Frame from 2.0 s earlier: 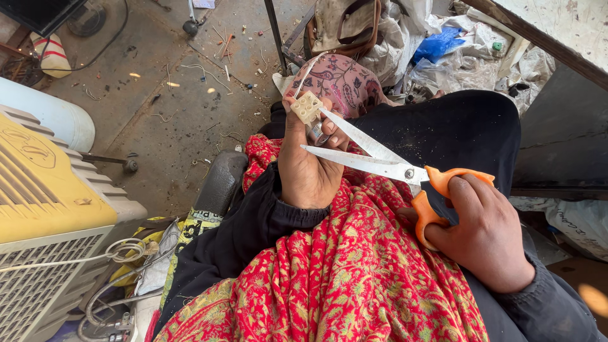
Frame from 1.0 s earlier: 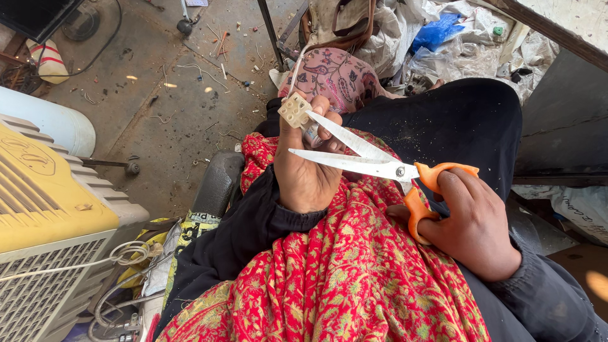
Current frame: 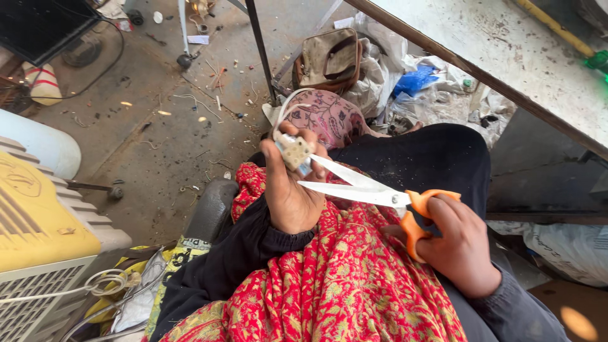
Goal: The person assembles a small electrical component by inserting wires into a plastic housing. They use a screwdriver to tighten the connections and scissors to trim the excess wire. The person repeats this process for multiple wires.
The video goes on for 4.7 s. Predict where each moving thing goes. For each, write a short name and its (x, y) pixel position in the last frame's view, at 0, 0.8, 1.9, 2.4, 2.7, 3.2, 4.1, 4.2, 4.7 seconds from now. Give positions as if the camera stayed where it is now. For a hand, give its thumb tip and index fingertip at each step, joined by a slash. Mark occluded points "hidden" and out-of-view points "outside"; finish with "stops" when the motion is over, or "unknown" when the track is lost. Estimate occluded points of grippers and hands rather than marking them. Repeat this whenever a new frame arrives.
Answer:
orange-handled scissors: (395, 199) (399, 200) (371, 225) (374, 215) (389, 194) (386, 185) stops
capacitor with terminal block and white wires: (295, 154) (299, 160) (284, 173) (291, 165) (305, 143) (305, 140) (306, 143) stops
left hand: (266, 146)/(290, 133) (285, 161)/(290, 139) (256, 133)/(281, 149) (263, 129)/(283, 141) (272, 132)/(299, 126) (279, 128)/(306, 128) (284, 125)/(309, 127) stops
right hand: (419, 224)/(428, 214) (421, 225)/(427, 208) (379, 251)/(381, 243) (385, 246)/(388, 233) (390, 231)/(412, 214) (407, 224)/(412, 194) stops

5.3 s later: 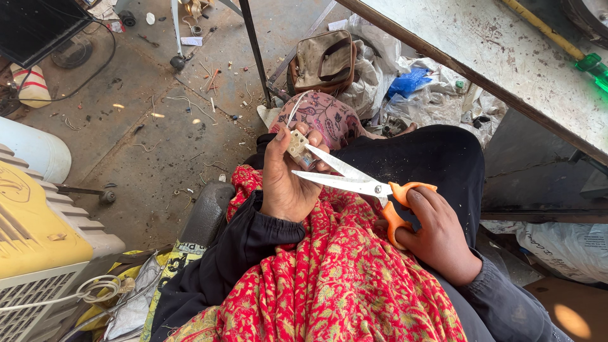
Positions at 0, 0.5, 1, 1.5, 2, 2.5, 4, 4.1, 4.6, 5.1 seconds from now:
orange-handled scissors: (378, 189) (377, 189) (376, 192) (375, 201) (375, 199) (375, 200) (386, 198) (386, 197) (382, 188) (378, 192)
capacitor with terminal block and white wires: (298, 148) (298, 148) (296, 152) (287, 159) (288, 159) (289, 159) (340, 194) (341, 191) (338, 177) (333, 183)
left hand: (281, 131)/(300, 132) (282, 131)/(299, 132) (280, 133)/(298, 134) (275, 152)/(289, 140) (275, 149)/(288, 140) (275, 148)/(289, 140) (341, 163)/(344, 172) (340, 157)/(348, 165) (333, 147)/(352, 155) (328, 146)/(347, 165)
right hand: (401, 226)/(404, 197) (401, 226)/(403, 197) (400, 228)/(402, 202) (395, 231)/(399, 209) (397, 233)/(398, 206) (394, 232)/(397, 206) (391, 226)/(414, 187) (389, 227)/(414, 188) (396, 227)/(410, 192) (391, 226)/(403, 186)

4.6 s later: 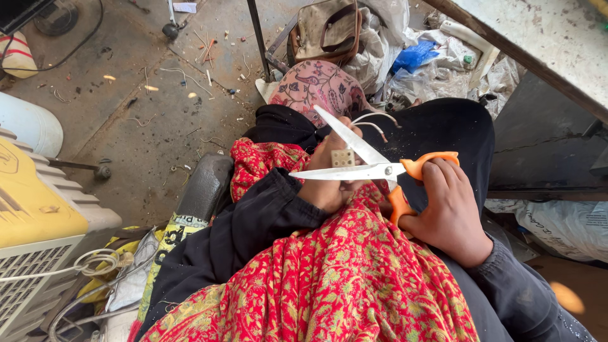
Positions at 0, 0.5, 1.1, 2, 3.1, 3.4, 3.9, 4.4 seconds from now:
orange-handled scissors: (389, 171) (385, 175) (388, 174) (388, 175) (403, 170) (411, 165) (407, 162) (409, 157)
capacitor with terminal block and white wires: (343, 159) (338, 165) (345, 163) (348, 164) (333, 151) (357, 156) (356, 153) (367, 171)
left hand: (339, 127)/(358, 136) (333, 125)/(353, 147) (340, 136)/(359, 142) (347, 132)/(361, 150) (322, 115)/(341, 131) (347, 136)/(363, 134) (346, 133)/(359, 140) (369, 158)/(375, 154)
right hand: (401, 212)/(418, 175) (397, 210)/(412, 169) (395, 210)/(417, 178) (403, 209)/(423, 177) (421, 197)/(436, 164) (420, 188)/(441, 157) (429, 190)/(441, 156) (430, 187)/(443, 160)

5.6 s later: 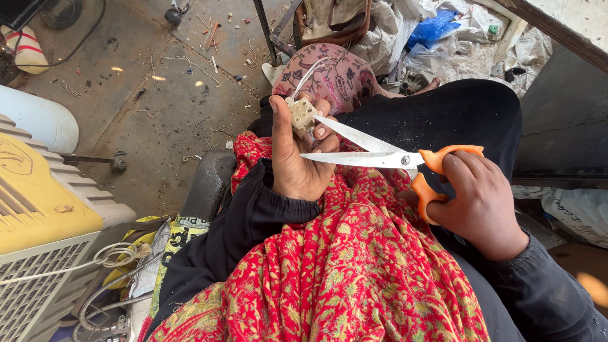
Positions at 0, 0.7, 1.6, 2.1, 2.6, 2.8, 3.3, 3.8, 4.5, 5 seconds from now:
orange-handled scissors: (406, 160) (395, 167) (397, 194) (398, 190) (398, 164) (398, 161) (402, 156) (411, 172) (387, 182) (396, 195)
capacitor with terminal block and white wires: (303, 116) (305, 125) (306, 125) (309, 118) (311, 115) (309, 117) (304, 120) (300, 133) (301, 122) (301, 118)
left hand: (268, 103)/(303, 105) (282, 109)/(306, 106) (291, 111)/(305, 104) (283, 105)/(301, 93) (284, 103)/(303, 92) (279, 101)/(305, 92) (279, 108)/(293, 99) (282, 142)/(289, 121) (280, 129)/(292, 112) (288, 123)/(291, 111)
right hand: (433, 191)/(441, 167) (413, 196)/(427, 177) (412, 229)/(396, 224) (408, 226)/(394, 210) (403, 205)/(422, 181) (405, 198)/(430, 181) (425, 192)/(435, 155) (436, 202)/(444, 174) (399, 224)/(407, 197) (421, 242)/(400, 228)

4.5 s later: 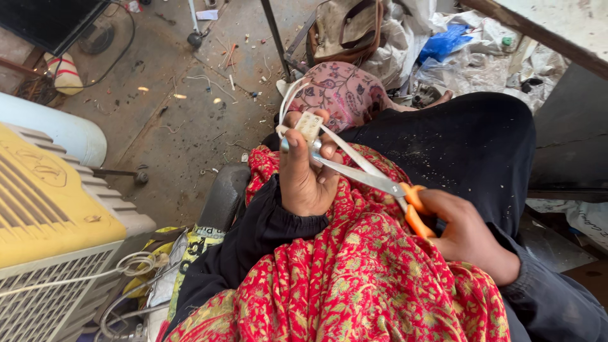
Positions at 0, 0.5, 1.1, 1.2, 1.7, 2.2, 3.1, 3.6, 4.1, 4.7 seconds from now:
orange-handled scissors: (394, 189) (403, 202) (401, 205) (397, 206) (397, 209) (409, 196) (423, 200) (451, 204) (476, 199) (478, 195)
capacitor with terminal block and white wires: (306, 131) (306, 127) (303, 136) (299, 140) (289, 147) (306, 142) (325, 133) (373, 124) (399, 110) (401, 112)
left hand: (285, 138)/(297, 122) (293, 133)/(296, 120) (292, 140)/(295, 119) (289, 146)/(293, 119) (307, 158)/(287, 123) (338, 150)/(308, 132) (342, 131)/(327, 111) (357, 103)/(374, 98) (394, 109)/(398, 90) (393, 111)/(401, 91)
right hand: (406, 231)/(414, 204) (428, 249)/(408, 235) (419, 244)/(415, 241) (417, 246)/(412, 242) (417, 246)/(411, 241) (430, 230)/(439, 222) (451, 237)/(456, 229) (465, 243)/(473, 234) (479, 240)/(495, 231) (481, 237)/(498, 219)

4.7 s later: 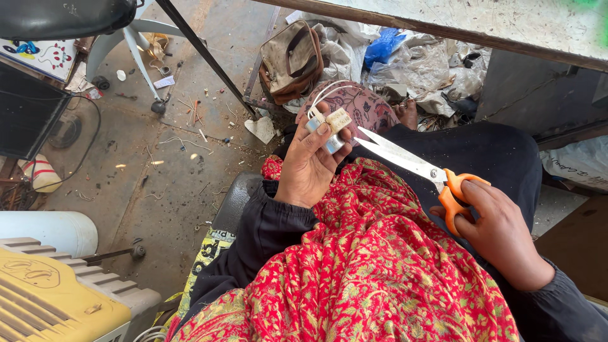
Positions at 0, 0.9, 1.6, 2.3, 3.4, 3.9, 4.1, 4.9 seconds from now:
orange-handled scissors: (433, 173) (430, 170) (433, 172) (418, 181) (424, 181) (506, 155) (457, 182) (391, 218)
capacitor with terminal block and white wires: (331, 126) (335, 116) (338, 131) (319, 134) (324, 133) (327, 139) (320, 143) (313, 138)
left hand: (322, 128)/(325, 108) (343, 138)/(321, 90) (303, 124)/(347, 127) (282, 118)/(326, 123) (290, 116)/(318, 116) (299, 115)/(329, 118) (291, 116)/(326, 118) (283, 114)/(315, 113)
right hand: (450, 211)/(457, 189) (449, 209)/(453, 185) (445, 209)/(454, 190) (442, 223)/(444, 198) (436, 228)/(443, 206) (488, 216)/(464, 192) (477, 247)/(438, 225) (457, 246)/(405, 246)

